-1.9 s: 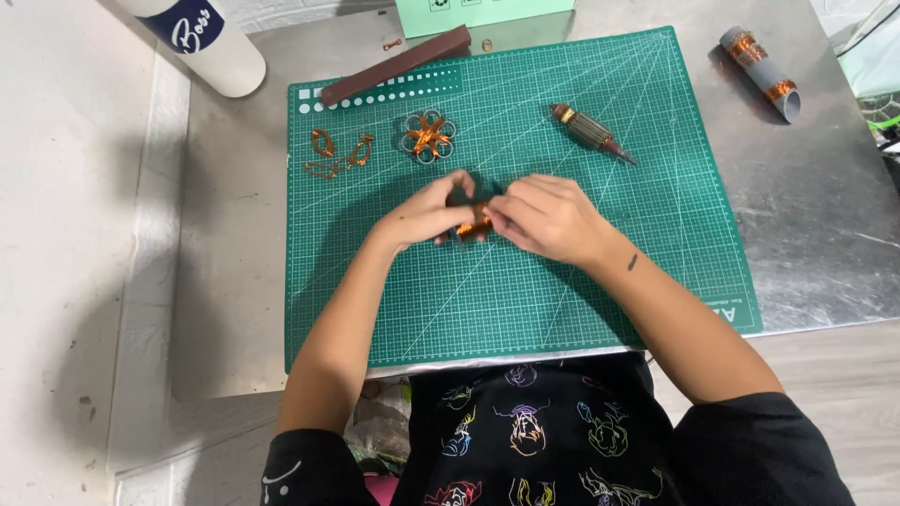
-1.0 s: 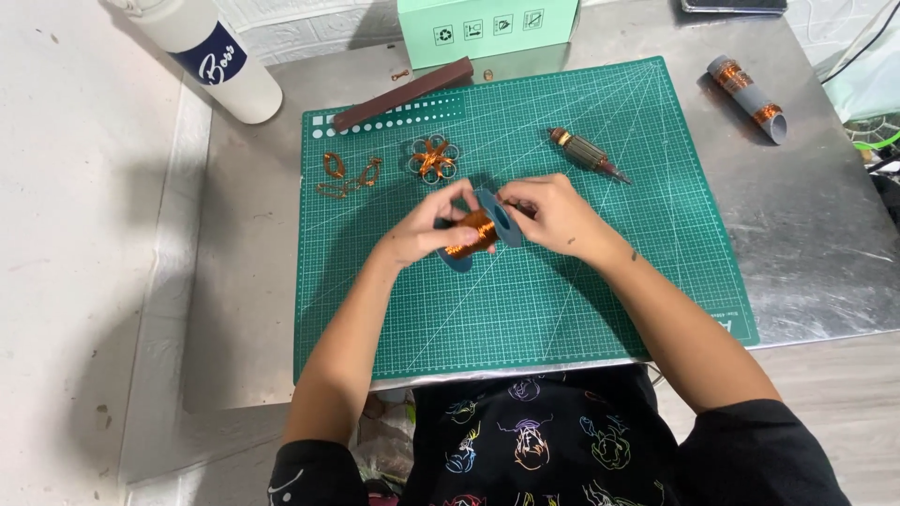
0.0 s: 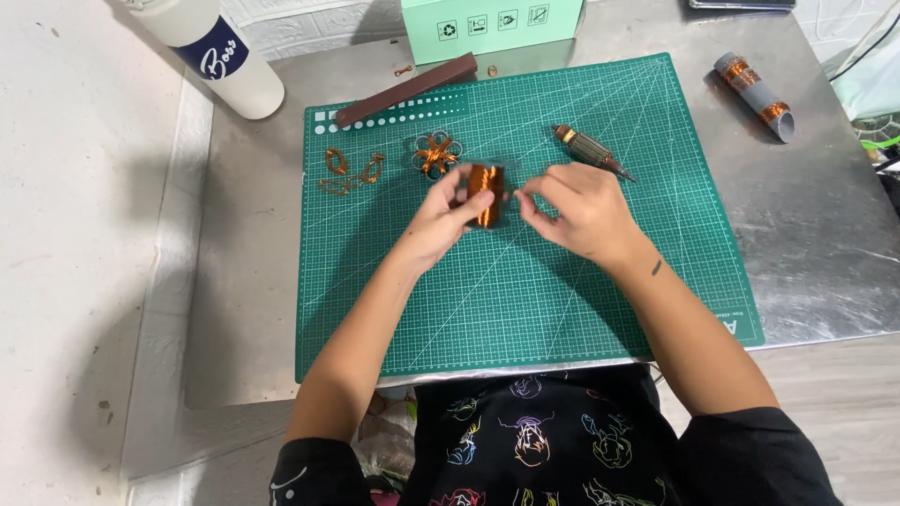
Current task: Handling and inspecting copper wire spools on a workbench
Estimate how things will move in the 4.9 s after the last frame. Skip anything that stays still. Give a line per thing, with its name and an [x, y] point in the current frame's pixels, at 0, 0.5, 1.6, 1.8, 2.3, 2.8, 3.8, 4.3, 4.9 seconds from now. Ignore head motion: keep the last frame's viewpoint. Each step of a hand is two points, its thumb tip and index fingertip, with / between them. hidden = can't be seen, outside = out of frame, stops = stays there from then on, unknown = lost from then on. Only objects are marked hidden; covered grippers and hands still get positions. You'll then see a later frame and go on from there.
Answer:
blue spool of copper wire: [485, 195] [489, 225] [461, 190] [469, 199] [493, 278] [499, 249] [481, 231] [487, 262] [500, 259]
left hand: [495, 197]/[495, 173] [493, 239]/[500, 207] [474, 188]/[475, 173] [481, 204]/[481, 181] [502, 298]/[509, 281] [515, 249]/[517, 251] [498, 240]/[492, 217] [511, 279]/[500, 266] [523, 268]/[517, 263]
right hand: [519, 192]/[522, 195] [523, 200]/[513, 201] [516, 197]/[514, 197] [514, 194]/[510, 195] [502, 216]/[503, 220] [497, 219]/[501, 214] [512, 195]/[501, 198] [496, 219]/[502, 223] [495, 224]/[507, 225]

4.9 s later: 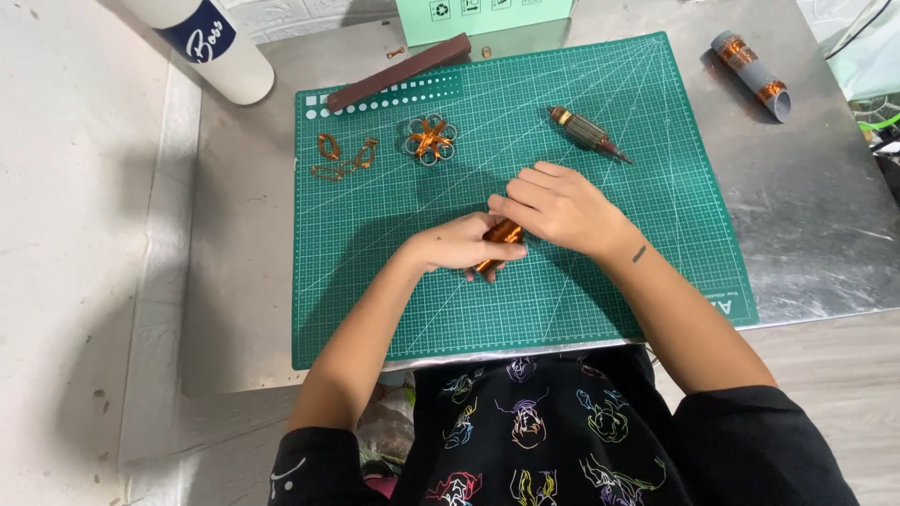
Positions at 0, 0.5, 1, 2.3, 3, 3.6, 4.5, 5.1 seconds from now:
blue spool of copper wire: [498, 243] [497, 216] [473, 196] [457, 192] [450, 184] [444, 183] [459, 191] [493, 212]
left hand: [521, 252]/[515, 247] [513, 211]/[517, 206] [484, 181]/[497, 179] [483, 192]/[487, 187] [473, 188]/[477, 185] [464, 190]/[467, 175] [481, 215]/[476, 181] [491, 236]/[502, 163]
right hand: [493, 207]/[504, 208] [497, 203]/[505, 204] [516, 178]/[510, 176] [500, 190]/[500, 194] [504, 183]/[494, 182] [500, 206]/[493, 209] [490, 207]/[478, 177] [498, 233]/[484, 209]

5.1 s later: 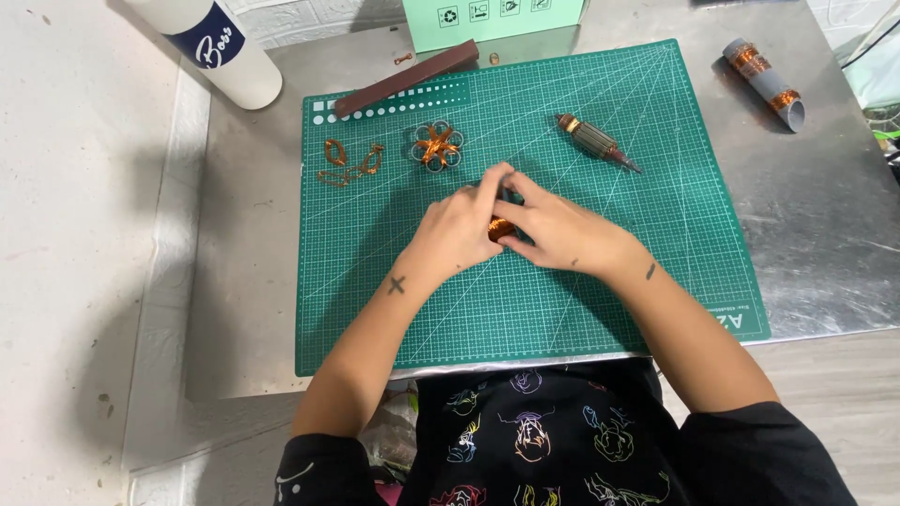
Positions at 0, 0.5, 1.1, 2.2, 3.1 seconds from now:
blue spool of copper wire: [499, 222] [499, 226] [520, 168] [514, 168] [533, 149]
left hand: [497, 246]/[508, 173] [496, 238]/[511, 173] [473, 175]/[462, 143] [491, 204]/[471, 181] [496, 223]/[484, 198]
right hand: [504, 243]/[490, 219] [511, 235]/[504, 217] [507, 196]/[517, 160] [500, 192]/[503, 163] [515, 170]/[521, 139]

